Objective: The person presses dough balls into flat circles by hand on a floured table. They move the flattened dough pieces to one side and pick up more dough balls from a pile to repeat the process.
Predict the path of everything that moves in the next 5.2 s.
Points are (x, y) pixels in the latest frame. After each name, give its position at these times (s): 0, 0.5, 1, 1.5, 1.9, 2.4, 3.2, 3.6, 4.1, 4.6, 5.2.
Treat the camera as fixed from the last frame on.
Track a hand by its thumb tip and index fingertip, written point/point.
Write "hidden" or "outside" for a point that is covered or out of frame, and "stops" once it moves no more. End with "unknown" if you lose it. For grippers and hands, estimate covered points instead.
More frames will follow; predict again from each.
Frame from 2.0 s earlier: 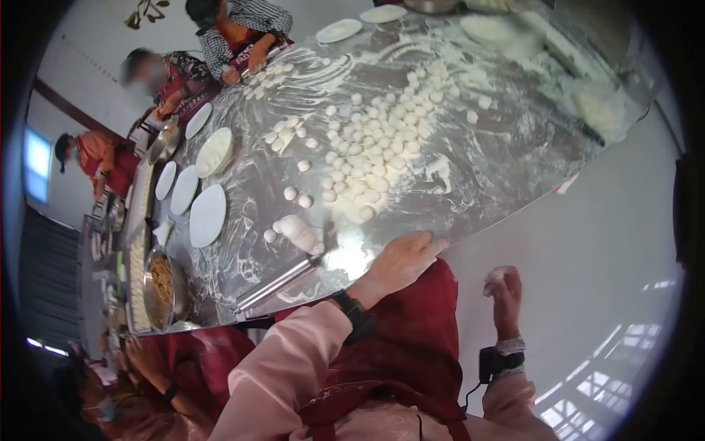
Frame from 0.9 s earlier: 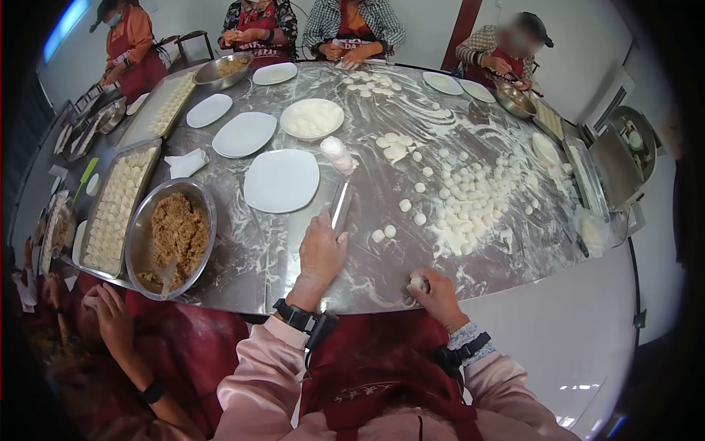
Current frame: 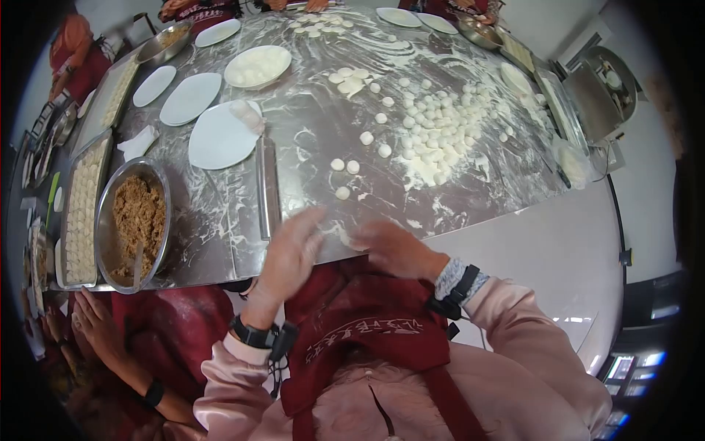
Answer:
white dough ball: (337, 164) (337, 164) (337, 164) (337, 164) (337, 164) (337, 164) (385, 196) (377, 207) hidden hidden (317, 215)
white dough ball: (352, 166) (352, 166) (352, 166) (352, 166) (352, 166) (352, 166) (352, 166) (352, 166) (409, 181) hidden hidden
white dough ball: (384, 150) (384, 150) (384, 150) (384, 150) (384, 150) (384, 150) (384, 150) (384, 150) (384, 150) (384, 150) (371, 196)
left hand: (318, 240)/(320, 212) (292, 293)/(298, 289) (294, 330)/(299, 334) (287, 321)/(292, 326) (274, 306)/(278, 307) (348, 209)/(342, 189) (342, 155)/(331, 124) (356, 178)/(353, 150) (386, 180)/(384, 147) (377, 167)/(367, 132) (354, 174)/(344, 143)
right hand: (370, 258)/(356, 233) (475, 240)/(474, 229) (434, 324)/(430, 329) (444, 300)/(441, 306) (461, 245)/(455, 247) (370, 193)/(354, 160) (388, 205)/(382, 187) (375, 219)/(373, 202) (409, 193)/(409, 174) (375, 205)/(373, 185) (371, 208)/(367, 190)

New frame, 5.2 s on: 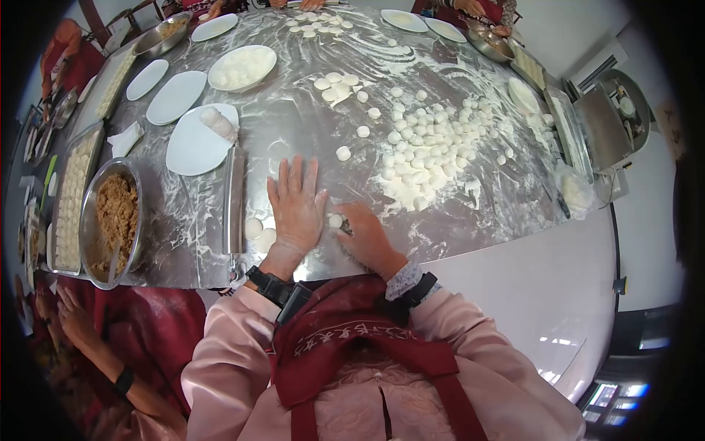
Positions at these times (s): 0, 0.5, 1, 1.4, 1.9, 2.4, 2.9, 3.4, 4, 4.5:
white dough ball: (336, 220) (314, 225) (283, 230) stops
white dough ball: hidden (382, 181) (366, 194) (350, 207) (326, 227) stops
white dough ball: hidden hidden hidden (391, 216) hidden hidden hidden (308, 228) stops
white dough ball: hidden hidden hidden hidden hidden (386, 218) (363, 232) hidden hidden hidden
white dough ball: hidden hidden hidden hidden hidden hidden hidden hidden (409, 186) (371, 227)
left hand: (322, 194)/(313, 160) (365, 202)/(365, 170) (382, 190)/(383, 150) (373, 202)/(377, 173) (396, 207)/(402, 175) (367, 201)/(370, 173) (359, 199)/(360, 170) (397, 208)/(402, 178) (369, 201)/(368, 174) (365, 202)/(364, 176)
right hand: (338, 231)/(336, 211) (384, 191)/(384, 172) (388, 221)/(395, 201) (389, 226)/(394, 209) (415, 206)/(422, 191) (384, 226)/(391, 208) (360, 244)/(365, 223) (410, 190)/(415, 173) (409, 199)/(418, 175) (370, 236)/(379, 219)

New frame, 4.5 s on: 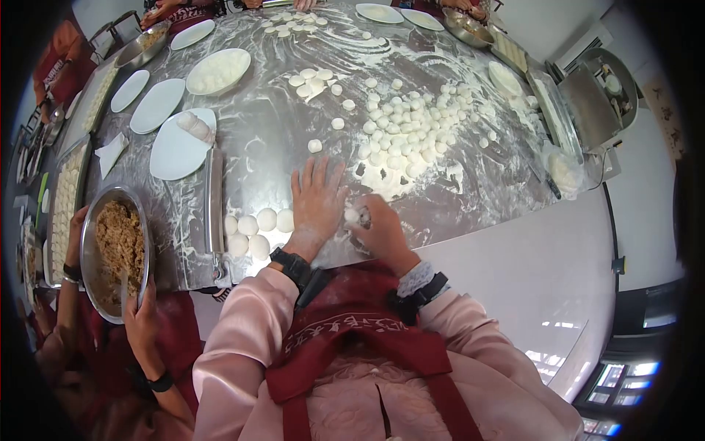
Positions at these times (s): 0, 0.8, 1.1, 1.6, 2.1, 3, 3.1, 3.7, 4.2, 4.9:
white dough ball: (315, 146) (315, 146) (315, 146) (315, 146) (315, 146) (315, 146) (315, 146) (315, 146) (325, 173) (293, 213)
white dough ball: (351, 215) (340, 213) (336, 213) (336, 213) (336, 213) hidden hidden hidden hidden hidden
white dough ball: (337, 123) (337, 123) (337, 123) (337, 123) (337, 123) (337, 123) (337, 123) (337, 123) (346, 178) (332, 202)
left hand: (343, 190)/(340, 163) (362, 194)/(363, 163) (286, 247)/(260, 216) (324, 242)/(311, 205) (313, 191)/(301, 161) (303, 178)/(279, 147) (305, 153)/(282, 124) (354, 95)/(354, 84) (340, 201)/(345, 164) (296, 218)/(295, 208)
right hand: (350, 223)/(358, 205) (389, 218)/(387, 208) (389, 214)/(388, 204) (391, 216)/(389, 205) (390, 219)/(389, 205) (389, 223)/(389, 210) (389, 222)/(390, 210) (393, 215)/(391, 205) (391, 221)/(392, 208) (337, 205)/(337, 185)

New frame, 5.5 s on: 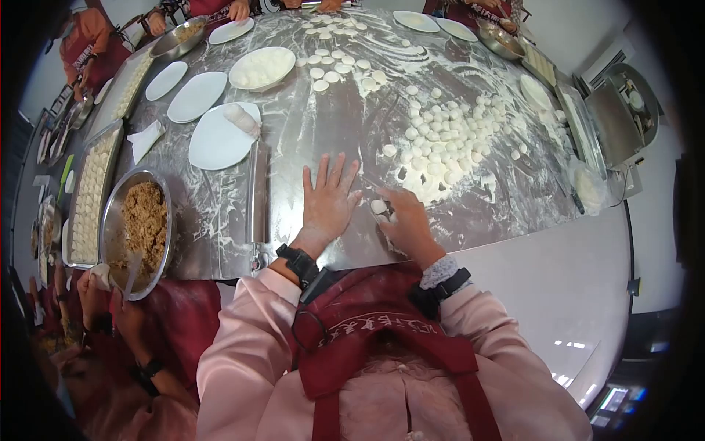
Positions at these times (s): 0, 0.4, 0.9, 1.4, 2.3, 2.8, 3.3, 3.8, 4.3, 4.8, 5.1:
white dough ball: (324, 216) (313, 220) (295, 226) stops
white dough ball: (379, 206) (284, 211) stops
white dough ball: hidden hidden (379, 211) hidden hidden (304, 206) stops
white dough ball: hidden hidden hidden hidden (383, 201) (371, 201) (359, 202) (347, 203) stops
white dough ball: hidden hidden hidden hidden hidden (415, 165) (399, 176) (382, 188) (364, 201) stops
white dough ball: hidden hidden hidden hidden hidden hidden hidden (422, 168) (411, 174) (398, 181) (390, 186)
left hand: (360, 195)/(356, 164) (352, 182)/(348, 147) (364, 192)/(367, 164) (393, 184)/(387, 150) (358, 188)/(349, 154) (400, 195)/(395, 157) (380, 175)/(378, 139) (395, 189)/(392, 159) (411, 189)/(412, 157) unknown
right hand: (380, 222)/(382, 192) (367, 219)/(368, 202) (377, 223)/(377, 208) (409, 164)/(414, 138) (386, 210)/(392, 190) (405, 184)/(403, 161) (378, 214)/(379, 200) (406, 189)/(410, 172) (434, 179)/(438, 160) (405, 216)/(407, 201) (418, 210)/(421, 195)

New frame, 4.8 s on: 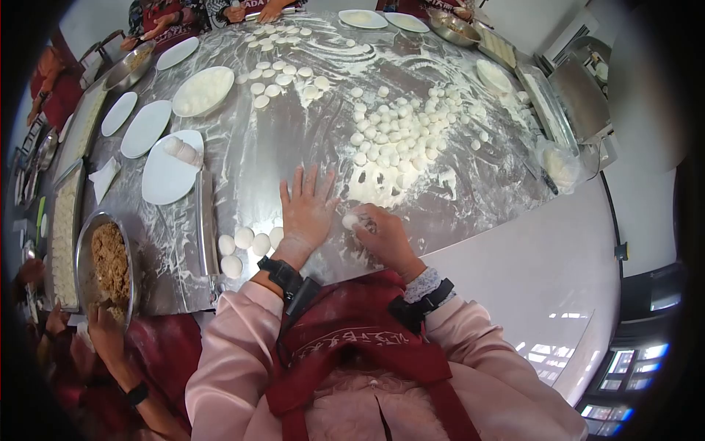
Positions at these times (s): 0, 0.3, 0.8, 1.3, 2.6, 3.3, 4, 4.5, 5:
white dough ball: (284, 219) (263, 227) stops
white dough ball: (351, 222) (335, 227) (308, 235) (282, 243) stops
white dough ball: hidden hidden (392, 201) hidden (321, 230) stops
white dough ball: hidden hidden hidden hidden hidden (391, 220) (353, 232) hidden hidden
right hand: (354, 230)/(355, 214) (370, 220)/(371, 205) (380, 217)/(384, 199) (404, 182)/(413, 165) (407, 175)/(405, 157) (391, 230)/(392, 212) (356, 238)/(360, 221) (403, 175)/(405, 160) (374, 237)/(373, 217)

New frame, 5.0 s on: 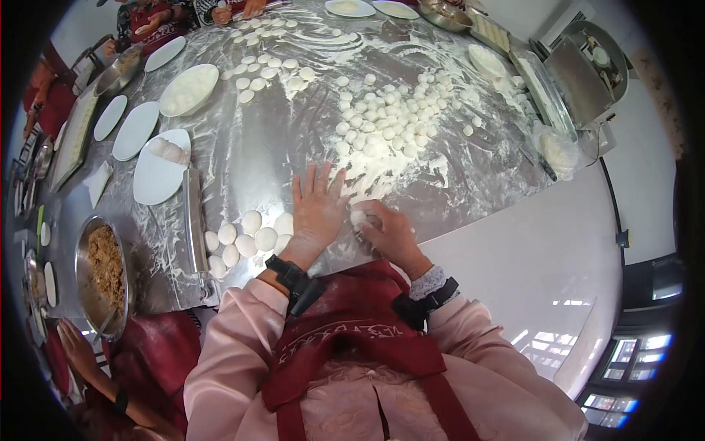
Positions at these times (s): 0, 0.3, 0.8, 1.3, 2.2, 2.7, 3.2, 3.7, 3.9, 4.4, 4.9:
white dough ball: (358, 217) (345, 228) hidden hidden (287, 226) stops
white dough ball: hidden hidden hidden hidden hidden (401, 154) (347, 226) hidden hidden hidden hidden
white dough ball: hidden hidden hidden (362, 205) hidden hidden hidden (304, 225) stops
left hand: (345, 198)/(343, 170) (334, 196)/(328, 168) (390, 209)/(394, 176) (347, 198)/(347, 170) (387, 194)/(389, 160) (371, 204)/(372, 174) (343, 198)/(338, 168) (394, 205)/(393, 180) (386, 210)/(385, 186) (348, 201)/(352, 177) (366, 213)/(364, 199)
right hand: (360, 229)/(359, 208) (346, 235)/(347, 215) (416, 167)/(423, 151) (371, 215)/(376, 199) (389, 194)/(390, 185) (398, 163)/(404, 148) (351, 230)/(352, 212) (392, 157)/(393, 143) (370, 157)/(369, 142) (373, 215)/(374, 200) (399, 205)/(393, 196)

